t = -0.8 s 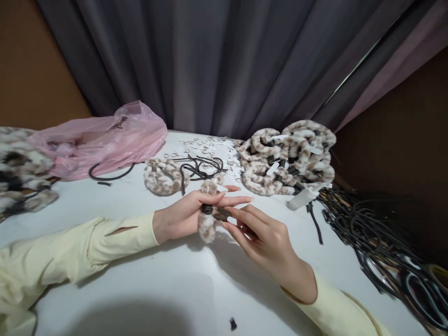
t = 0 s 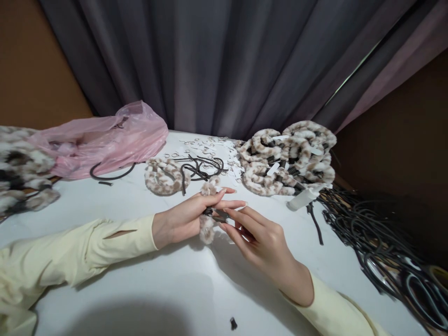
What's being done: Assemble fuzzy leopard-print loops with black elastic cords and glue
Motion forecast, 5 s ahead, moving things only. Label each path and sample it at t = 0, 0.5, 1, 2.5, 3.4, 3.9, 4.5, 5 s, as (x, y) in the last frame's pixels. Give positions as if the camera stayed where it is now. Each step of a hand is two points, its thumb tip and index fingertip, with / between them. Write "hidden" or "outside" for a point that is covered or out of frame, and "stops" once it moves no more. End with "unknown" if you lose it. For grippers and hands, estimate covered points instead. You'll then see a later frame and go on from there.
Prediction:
fuzzy leopard-print loop: (207, 215) (208, 207) (208, 208) (208, 206) (206, 215) (205, 222) (208, 247) (207, 245)
pink-handled thread snips: (230, 219) (229, 219) (230, 218) (228, 221) (251, 218) (283, 229) (289, 234) (289, 234)
left hand: (228, 193)/(236, 190) (229, 190)/(240, 189) (223, 189)/(230, 182) (223, 188)/(233, 182) unknown
right hand: (228, 226)/(220, 210) (224, 221)/(220, 214) (225, 221)/(220, 211) (223, 223)/(219, 211) (245, 219)/(242, 211) (279, 229)/(276, 225) (207, 232)/(205, 212) (209, 232)/(202, 208)

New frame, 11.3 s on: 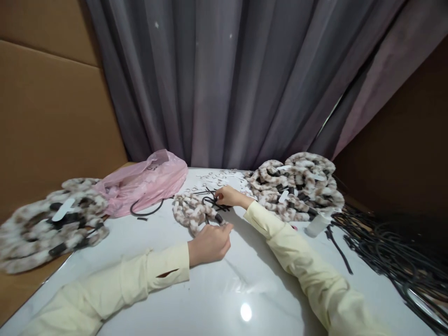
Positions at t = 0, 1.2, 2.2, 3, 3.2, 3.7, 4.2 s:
fuzzy leopard-print loop: (209, 219) (206, 220) (205, 214) (222, 245) stops
black elastic cord: (218, 199) (241, 179) (269, 239) (284, 243) (279, 237) stops
left hand: (227, 238)/(231, 232) (230, 235)/(226, 224) (225, 225)/(219, 228) (243, 248)/(238, 251) (244, 245)/(236, 246) (244, 240)/(236, 249) (242, 242)/(234, 243)
right hand: (215, 202)/(217, 199) (240, 178)/(233, 173) (266, 267)/(265, 271) (256, 246)/(247, 250) (255, 250)/(243, 255) (258, 249)/(244, 253) (250, 261)/(242, 258)

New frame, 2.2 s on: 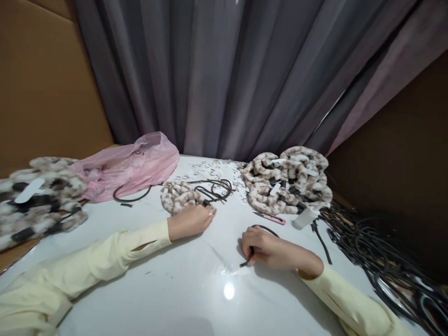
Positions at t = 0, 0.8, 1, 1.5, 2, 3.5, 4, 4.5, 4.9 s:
fuzzy leopard-print loop: (195, 203) (210, 234) (210, 233) (209, 233) (209, 233) (214, 230) (214, 228) (212, 228) (210, 226)
black elastic cord: (258, 229) (272, 234) (267, 228) (267, 227) (267, 226) (262, 223) (264, 227) (259, 233) (250, 230)
left hand: (214, 214)/(208, 216) (231, 237)/(225, 240) (231, 235)/(223, 235) (232, 229)/(223, 238) (230, 232)/(222, 232) (235, 239)/(226, 239) (236, 243)/(229, 242) (235, 241)/(228, 243) (231, 243)/(225, 240)
right hand: (251, 256)/(250, 260) (243, 236)/(235, 239) (242, 240)/(230, 244) (245, 239)/(231, 243) (237, 250)/(229, 247) (237, 241)/(231, 247) (239, 239)/(231, 245) (249, 236)/(234, 239) (249, 236)/(238, 235)

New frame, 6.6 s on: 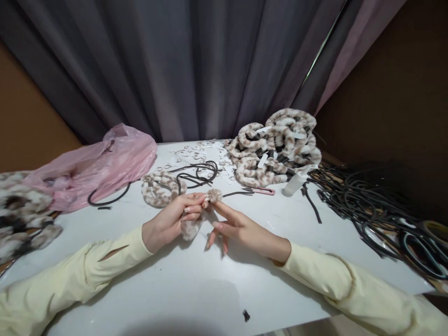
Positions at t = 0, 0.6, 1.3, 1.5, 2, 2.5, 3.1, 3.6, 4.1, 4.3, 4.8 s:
fuzzy leopard-print loop: (200, 215) (210, 207) (198, 205) (207, 215) (209, 215) (207, 216) (211, 213) (214, 209) (212, 205) (215, 202) (219, 196)
black elastic cord: (227, 195) (215, 203) (219, 214) (222, 221) (233, 229) (219, 209) (222, 200) (223, 200) (229, 195) (228, 191) (225, 188)
left hand: (208, 200)/(206, 200) (211, 211)/(210, 207) (210, 221)/(217, 221) (212, 228)/(223, 228) (209, 232)/(228, 227) (208, 227)/(222, 224) (219, 214)/(221, 220) (219, 212)/(220, 220) (221, 208)/(219, 213) (225, 203)/(218, 210) (226, 180)/(217, 187)
right hand: (213, 223)/(203, 199) (218, 212)/(221, 228) (237, 219)/(228, 225) (242, 213)/(227, 222) (223, 216)/(218, 223) (224, 229)/(219, 220) (227, 215)/(228, 222) (226, 215)/(221, 217) (227, 212)/(219, 212) (228, 208)/(218, 200) (229, 207)/(221, 193)

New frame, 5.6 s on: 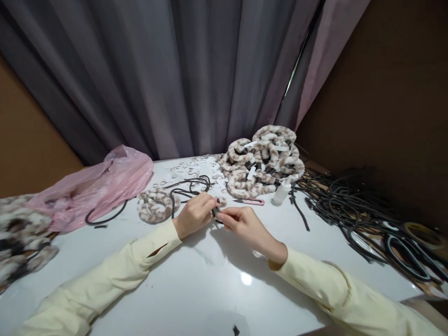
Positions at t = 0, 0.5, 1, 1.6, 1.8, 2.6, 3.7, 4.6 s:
fuzzy leopard-print loop: (214, 206) (216, 204) (217, 207) (227, 216) (228, 215) (222, 210) (219, 207) (218, 207)
black elastic cord: (216, 214) (219, 208) (220, 209) (228, 210) (228, 210) (225, 205) (221, 202) (218, 207)
left hand: (213, 204)/(216, 211) (212, 200)/(217, 207) (211, 202)/(218, 208) (229, 208)/(228, 213) (228, 209)/(226, 215) (223, 204)/(224, 205) (221, 197)/(219, 203) (218, 196)/(217, 203)
right hand: (218, 214)/(229, 229) (230, 215)/(225, 223) (235, 219)/(228, 224) (232, 200)/(234, 210) (232, 201)/(226, 198) (229, 209)/(229, 180) (227, 207)/(219, 196) (218, 213)/(226, 227)

